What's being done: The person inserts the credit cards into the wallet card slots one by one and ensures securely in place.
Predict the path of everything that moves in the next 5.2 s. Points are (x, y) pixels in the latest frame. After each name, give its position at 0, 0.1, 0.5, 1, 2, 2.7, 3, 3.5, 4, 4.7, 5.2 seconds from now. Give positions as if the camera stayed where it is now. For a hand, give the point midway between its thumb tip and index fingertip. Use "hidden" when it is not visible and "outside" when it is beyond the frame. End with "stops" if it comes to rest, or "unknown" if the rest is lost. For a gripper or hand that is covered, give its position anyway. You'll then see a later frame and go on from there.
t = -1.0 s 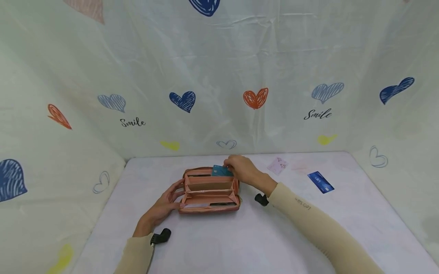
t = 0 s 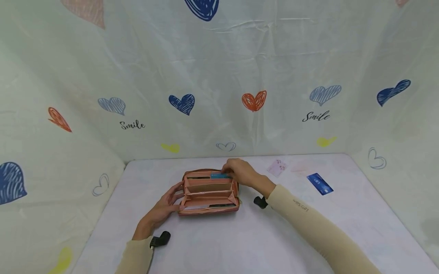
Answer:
pale pink credit card: (276, 167) (276, 167) (276, 167) (276, 167) (276, 167) (276, 167) (277, 167) (273, 166) (264, 169) (265, 172) (258, 172)
right hand: (222, 176) (221, 177) (223, 178) (221, 178) (250, 171) (282, 168) (284, 168) (272, 166) (264, 170) (269, 169) (261, 167)

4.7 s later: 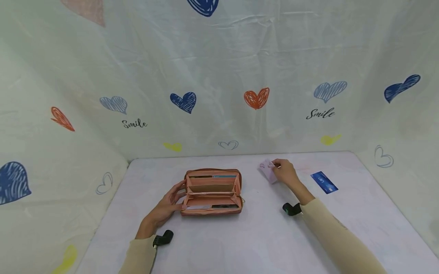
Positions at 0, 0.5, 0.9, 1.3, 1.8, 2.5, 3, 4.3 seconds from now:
pale pink credit card: (268, 171) (261, 171) (251, 165) (237, 165) (221, 168) (208, 167) (205, 170) (198, 173)
right hand: (272, 167) (264, 166) (256, 161) (242, 160) (223, 163) (207, 165) (204, 167) (197, 168)

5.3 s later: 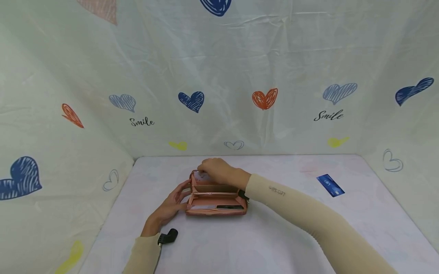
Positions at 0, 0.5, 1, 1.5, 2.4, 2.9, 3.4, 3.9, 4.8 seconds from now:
right hand: (199, 176) (201, 176) (200, 180) (197, 181) (206, 177) (232, 177) (267, 180) (303, 182) (339, 188)

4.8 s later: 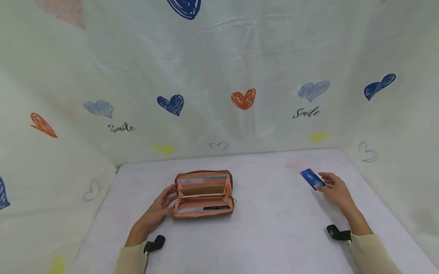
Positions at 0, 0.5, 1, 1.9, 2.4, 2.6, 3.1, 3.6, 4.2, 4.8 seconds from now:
dark blue credit card: (313, 179) (312, 179) (310, 179) (294, 181) (259, 176) (247, 175) (226, 171) (219, 168) (214, 170) (214, 172)
right hand: (319, 181) (314, 183) (315, 182) (299, 178) (263, 173) (251, 171) (229, 168) (222, 166) (216, 168) (215, 170)

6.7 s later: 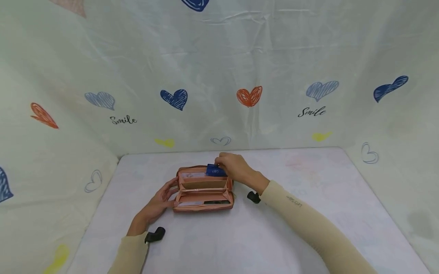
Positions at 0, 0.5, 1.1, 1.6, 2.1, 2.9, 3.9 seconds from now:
right hand: (214, 167) (213, 169) (212, 171) (210, 174) (211, 179) (240, 180) (284, 185)

